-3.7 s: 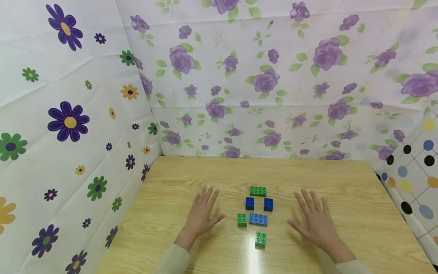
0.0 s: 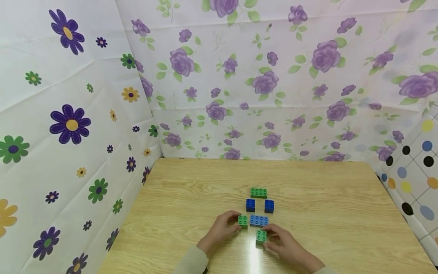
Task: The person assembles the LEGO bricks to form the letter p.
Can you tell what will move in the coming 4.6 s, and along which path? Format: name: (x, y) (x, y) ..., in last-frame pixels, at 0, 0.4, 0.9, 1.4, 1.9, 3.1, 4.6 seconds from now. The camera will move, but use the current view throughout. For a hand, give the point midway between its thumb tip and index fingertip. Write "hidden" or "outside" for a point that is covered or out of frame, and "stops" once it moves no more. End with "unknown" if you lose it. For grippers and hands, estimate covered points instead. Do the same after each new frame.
green square LEGO brick: (243, 222) (243, 222) (243, 222) (242, 221) (243, 219) (254, 227) (256, 228)
left hand: (238, 218) (238, 218) (239, 218) (239, 218) (240, 216) (249, 223) (252, 225)

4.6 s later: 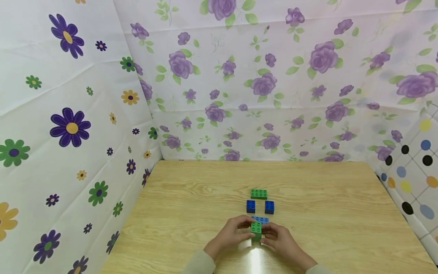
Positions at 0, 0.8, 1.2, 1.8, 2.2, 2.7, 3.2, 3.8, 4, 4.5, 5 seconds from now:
long light blue LEGO brick: (261, 221) (261, 221) (261, 221) (260, 221) (260, 221) (260, 220) (262, 220) (267, 218) stops
right hand: (255, 231) (255, 231) (256, 231) (263, 220) (260, 218) (257, 218) (259, 219) (264, 216) stops

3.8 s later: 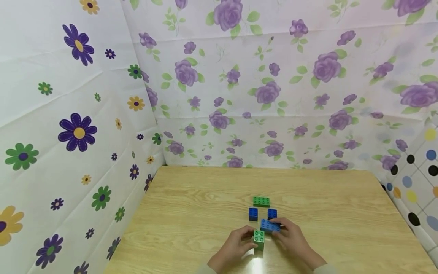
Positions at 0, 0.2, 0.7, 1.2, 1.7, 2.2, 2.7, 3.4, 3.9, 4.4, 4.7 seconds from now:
long light blue LEGO brick: (270, 226) (272, 226) (271, 222) (270, 223) (267, 228) (266, 234) stops
right hand: (267, 224) (269, 224) (269, 223) (267, 224) (265, 228) (263, 234) (263, 235) (261, 235) stops

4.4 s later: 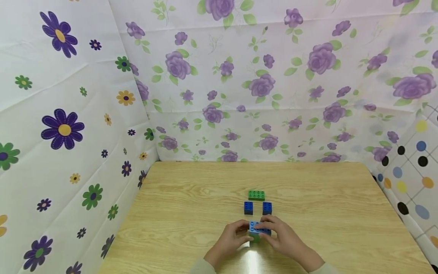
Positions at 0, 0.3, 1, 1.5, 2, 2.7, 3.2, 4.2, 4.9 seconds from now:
right hand: (253, 229) (253, 228) (254, 228) (254, 227) (258, 211) (253, 200) (247, 198) stops

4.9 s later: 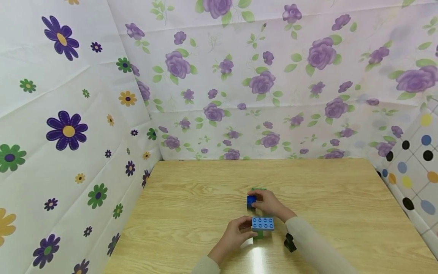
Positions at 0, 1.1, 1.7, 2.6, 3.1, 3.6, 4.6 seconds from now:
dark blue square LEGO brick: (251, 202) (256, 200) (256, 205) (258, 215) (258, 218) stops
right hand: (247, 197) (252, 194) (253, 198) (254, 208) (254, 211) stops

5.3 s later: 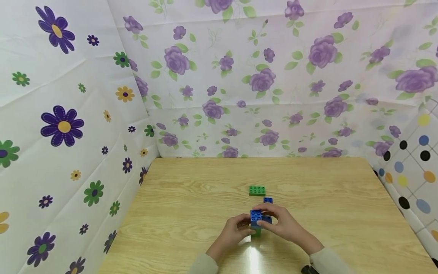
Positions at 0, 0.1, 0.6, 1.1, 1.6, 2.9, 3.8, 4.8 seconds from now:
right hand: (252, 213) (252, 213) (253, 214) (253, 213) (253, 213) (266, 195) (264, 200) (268, 199)

